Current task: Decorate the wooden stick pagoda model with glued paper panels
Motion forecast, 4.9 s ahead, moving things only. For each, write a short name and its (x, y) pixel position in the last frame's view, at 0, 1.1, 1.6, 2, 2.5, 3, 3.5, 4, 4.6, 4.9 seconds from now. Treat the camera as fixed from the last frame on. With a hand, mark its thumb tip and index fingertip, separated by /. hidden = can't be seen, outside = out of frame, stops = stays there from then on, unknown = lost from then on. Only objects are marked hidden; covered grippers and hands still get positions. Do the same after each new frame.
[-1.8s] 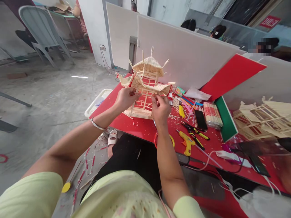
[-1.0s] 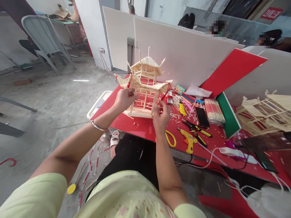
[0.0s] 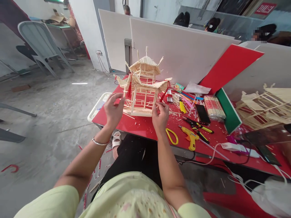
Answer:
wooden stick pagoda with red tassels: (143, 88) (143, 86) (144, 87) (144, 86) (143, 86) (147, 91) (146, 93) stops
thin wooden stick: (129, 116) (129, 116) (120, 114) (109, 112) (120, 101) (125, 104) (126, 105) (127, 98) (126, 102) (133, 109)
left hand: (123, 99)/(123, 96) (124, 118)/(129, 117) (124, 116)/(125, 118) (112, 113)/(115, 114) (125, 101)/(129, 106) (128, 103)/(132, 105) (129, 103)/(131, 103) (131, 98)/(132, 101) (125, 105)/(131, 105) (111, 105)/(129, 124)
right hand: (155, 105)/(155, 103) (155, 101)/(154, 98) (154, 101)/(154, 99) (154, 101)/(154, 99) (154, 101)/(153, 99) (158, 103)/(156, 102) (158, 103)/(157, 102) (158, 99)/(157, 99) (160, 101)/(161, 98) (146, 120)/(143, 113)

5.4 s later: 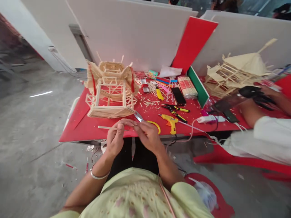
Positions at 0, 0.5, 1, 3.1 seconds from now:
thin wooden stick: (114, 128) (132, 128) (83, 124) hidden
yellow hot glue gun: (170, 122) (172, 120) (152, 92) (124, 81)
left hand: (122, 123)/(131, 128) (139, 123)/(144, 128) (73, 122)/(103, 114) unknown
right hand: (138, 127)/(135, 127) (172, 128)/(173, 127) (151, 102)/(152, 106) (123, 90)/(131, 93)

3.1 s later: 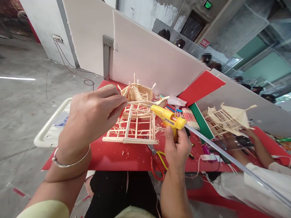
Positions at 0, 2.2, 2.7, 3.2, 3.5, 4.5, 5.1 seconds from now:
yellow hot glue gun: (169, 118) (157, 121) (158, 121) (156, 122) (159, 121) (154, 123) (155, 124)
right hand: (167, 129)/(168, 130) (157, 131)/(158, 129) (156, 132)/(157, 129) (156, 132)/(158, 131) (157, 131)/(159, 131) (152, 134)/(156, 126) (153, 135)/(156, 129)

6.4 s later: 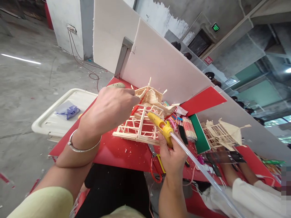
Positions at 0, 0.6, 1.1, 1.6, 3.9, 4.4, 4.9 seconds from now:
yellow hot glue gun: (161, 126) (165, 123) (162, 123) (161, 115) (169, 121) (168, 121) (169, 123)
right hand: (159, 136)/(162, 130) (162, 132)/(166, 129) (161, 132)/(166, 123) (161, 123)/(166, 112) (169, 129)/(172, 118) (168, 130)/(171, 119) (171, 133)/(173, 124)

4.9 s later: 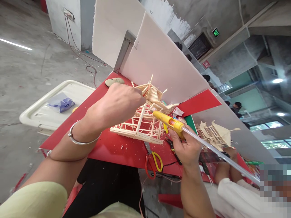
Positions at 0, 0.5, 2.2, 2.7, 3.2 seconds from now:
yellow hot glue gun: (169, 122) (173, 116) stops
right hand: (170, 132)/(173, 122) (173, 125)/(173, 122) stops

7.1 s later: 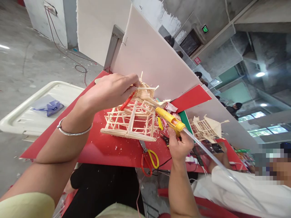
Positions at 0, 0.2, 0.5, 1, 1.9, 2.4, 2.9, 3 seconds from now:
yellow hot glue gun: (171, 121) (173, 120) (171, 121) (165, 119) (162, 120) (170, 117) stops
right hand: (169, 128)/(172, 126) (170, 128)/(172, 129) (169, 129)/(171, 129) (163, 127)/(166, 124) (160, 128)/(163, 124) (170, 126)/(170, 125) (169, 128)/(170, 129) (169, 128)/(169, 128)

